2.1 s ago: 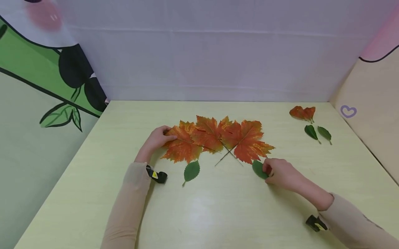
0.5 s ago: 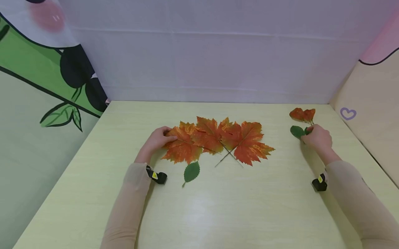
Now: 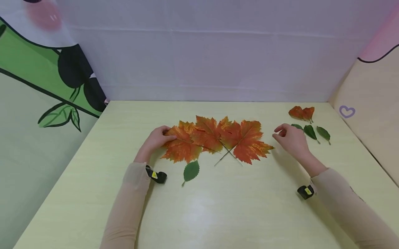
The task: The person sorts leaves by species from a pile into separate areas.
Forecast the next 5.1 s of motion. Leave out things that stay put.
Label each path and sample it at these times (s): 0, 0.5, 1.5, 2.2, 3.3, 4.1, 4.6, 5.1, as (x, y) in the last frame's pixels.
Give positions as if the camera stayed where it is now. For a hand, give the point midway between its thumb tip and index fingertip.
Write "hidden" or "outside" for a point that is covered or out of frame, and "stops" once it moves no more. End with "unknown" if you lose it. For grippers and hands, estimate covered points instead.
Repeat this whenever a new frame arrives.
small green leaf: (191, 171) (191, 171) (191, 171) (187, 170) (194, 176) (211, 153) (237, 130) (268, 124)
right hand: (269, 134) (223, 157) (184, 175) (182, 175) (195, 179) (212, 157) (240, 135) (268, 128)

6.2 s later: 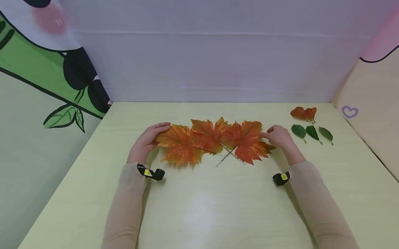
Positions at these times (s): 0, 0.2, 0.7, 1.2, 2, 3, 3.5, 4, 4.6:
large orange-yellow maple leaf: (180, 145) (180, 143) (181, 135) (182, 134) (173, 128) (155, 121) (149, 121) (148, 121) (146, 121)
left hand: (165, 125) (162, 123) (160, 125) (165, 121) (163, 127) (140, 114) (133, 112) unknown
right hand: (258, 135) (253, 136) (249, 138) (251, 133) stops

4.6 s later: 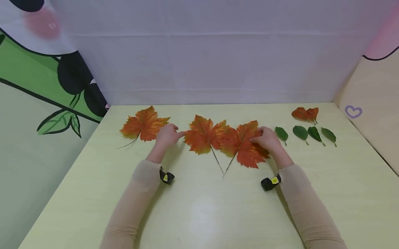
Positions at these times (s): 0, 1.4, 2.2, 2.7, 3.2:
large orange maple leaf: (204, 135) (208, 135) (198, 126) (194, 124) (194, 124)
large red-orange maple leaf: (244, 143) (244, 143) (244, 144) (244, 144) (244, 129)
left hand: (176, 132) (187, 141) (174, 122) (166, 121) (168, 123)
right hand: (248, 134) (248, 135) (248, 135) (248, 135) (247, 119)

